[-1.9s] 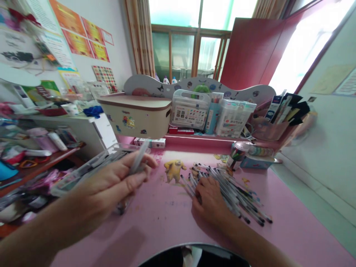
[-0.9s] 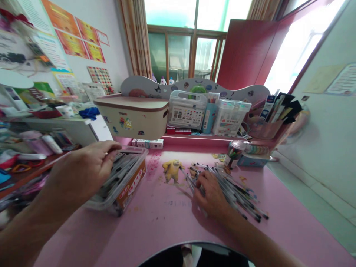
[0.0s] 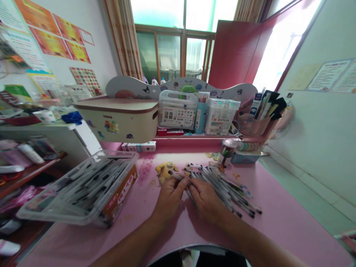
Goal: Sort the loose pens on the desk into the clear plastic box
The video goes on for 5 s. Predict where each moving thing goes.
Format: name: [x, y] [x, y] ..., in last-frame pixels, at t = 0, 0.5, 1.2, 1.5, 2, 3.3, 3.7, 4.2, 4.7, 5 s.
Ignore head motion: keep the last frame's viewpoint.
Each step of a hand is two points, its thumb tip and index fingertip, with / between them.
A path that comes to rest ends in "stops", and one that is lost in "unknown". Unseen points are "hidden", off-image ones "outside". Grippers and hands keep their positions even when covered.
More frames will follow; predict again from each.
translucent gray gel pen: [181, 178] [183, 181] [181, 180] [180, 180] [179, 201] [174, 177] [174, 177] [174, 176] [172, 175] [176, 179]
left hand: [188, 180]/[190, 182] [186, 181]/[187, 185] [186, 179]/[187, 186] [185, 178]/[185, 185] [191, 186]/[191, 182] [180, 173]/[182, 175] [180, 173]/[181, 175] [181, 173]/[181, 177] [176, 170]/[177, 174] [180, 175]/[181, 179]
right hand: [190, 186]/[181, 186] [187, 188]/[176, 187] [186, 187]/[180, 194] [185, 188]/[178, 190] [195, 173]/[194, 183] [190, 180]/[193, 184] [189, 180]/[193, 184] [190, 177]/[192, 186] [193, 190]/[195, 187] [189, 188]/[189, 188]

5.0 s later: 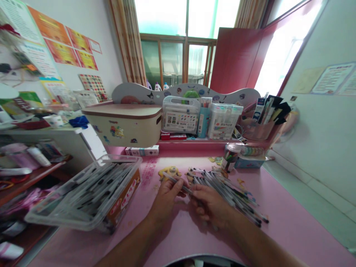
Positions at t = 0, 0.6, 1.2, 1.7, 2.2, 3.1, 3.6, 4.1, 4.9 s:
translucent gray gel pen: [179, 184] [165, 184] [177, 194] [187, 201] [185, 202] [155, 173] [114, 155] hidden hidden
translucent gray gel pen: hidden hidden hidden hidden hidden [184, 200] [184, 200] [184, 200] [190, 181]
left hand: [183, 180]/[184, 184] [164, 176]/[163, 172] [181, 182]/[183, 185] [190, 194]/[191, 188] [185, 192]/[187, 186] [165, 179]/[165, 174] [113, 163]/[120, 157] [117, 170]/[122, 165] [171, 193]/[172, 184]
right hand: [192, 193]/[193, 193] [193, 209]/[193, 212] [199, 195]/[195, 191] [194, 195]/[185, 180] [198, 190]/[190, 176] [194, 202]/[193, 203] [194, 199]/[193, 202] [194, 198]/[193, 201] [195, 190]/[192, 195]

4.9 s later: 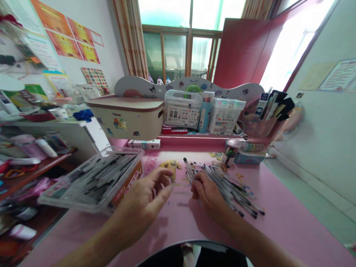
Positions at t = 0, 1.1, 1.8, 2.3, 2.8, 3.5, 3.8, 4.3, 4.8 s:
translucent gray gel pen: [190, 174] [178, 171] [174, 193] [177, 172] [177, 173] [177, 172] [177, 172] [175, 172] [169, 174]
left hand: [171, 183]/[172, 175] [181, 168]/[183, 172] [186, 180]/[188, 182] [184, 170]/[186, 172] [185, 171]/[187, 174] [183, 171]/[186, 174] [183, 171]/[187, 175] [181, 170]/[183, 173] [167, 168]/[166, 163]
right hand: [194, 182]/[192, 186] [190, 180]/[186, 181] [196, 173]/[201, 186] [192, 180]/[195, 179] [194, 176]/[194, 180] [192, 180]/[195, 180] [193, 176]/[194, 187] [192, 186]/[191, 185] [191, 192]/[196, 196]

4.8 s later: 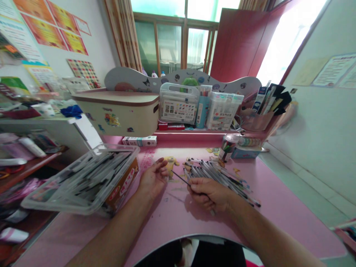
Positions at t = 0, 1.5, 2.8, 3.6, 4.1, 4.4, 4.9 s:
translucent gray gel pen: [167, 171] [184, 194] hidden hidden hidden hidden hidden
translucent gray gel pen: hidden hidden [185, 185] [186, 179] [187, 167] [188, 173] [184, 171]
left hand: [164, 165]/[163, 160] [189, 186]/[188, 176] unknown
right hand: [189, 188]/[195, 192] [202, 167]/[196, 172] [190, 188]/[190, 191] [192, 184]/[191, 187] [192, 176]/[193, 181] [192, 180]/[189, 182] [190, 178]/[193, 189]

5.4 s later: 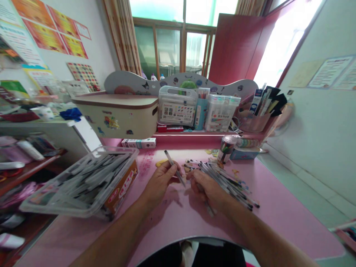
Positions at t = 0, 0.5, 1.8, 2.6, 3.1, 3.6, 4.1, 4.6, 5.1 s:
translucent gray gel pen: [175, 168] [177, 184] [175, 171] [175, 171] [174, 172] [164, 178] [176, 184] [182, 194] [182, 192]
left hand: [180, 166]/[181, 168] [185, 178]/[185, 176] [180, 168]/[182, 171] [180, 168]/[183, 171] [177, 165]/[180, 171] [164, 164]/[164, 161] [178, 171]/[179, 174] [186, 180]/[188, 181] [184, 178]/[188, 176]
right hand: [193, 172]/[188, 180] [195, 168]/[200, 182] [191, 174]/[193, 181] [190, 173]/[192, 183] [191, 180]/[190, 179] [191, 200]/[200, 205] [189, 185]/[188, 186] [194, 185]/[188, 181] [190, 185]/[179, 179]

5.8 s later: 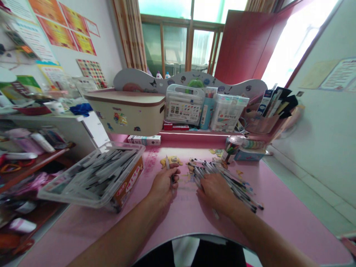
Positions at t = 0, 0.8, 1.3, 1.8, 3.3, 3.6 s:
translucent gray gel pen: [169, 171] [158, 169] [117, 141] hidden hidden hidden
translucent gray gel pen: hidden hidden hidden hidden [186, 172] [181, 167]
left hand: [177, 169]/[177, 165] [174, 174]/[172, 170] [117, 149]/[124, 144] [138, 159]/[143, 148] [184, 161]/[185, 164] [183, 161]/[184, 165]
right hand: [199, 189]/[203, 190] [196, 181]/[195, 183] [194, 181]/[192, 182] [195, 177]/[194, 183] [192, 180]/[194, 189] [190, 181]/[189, 189]

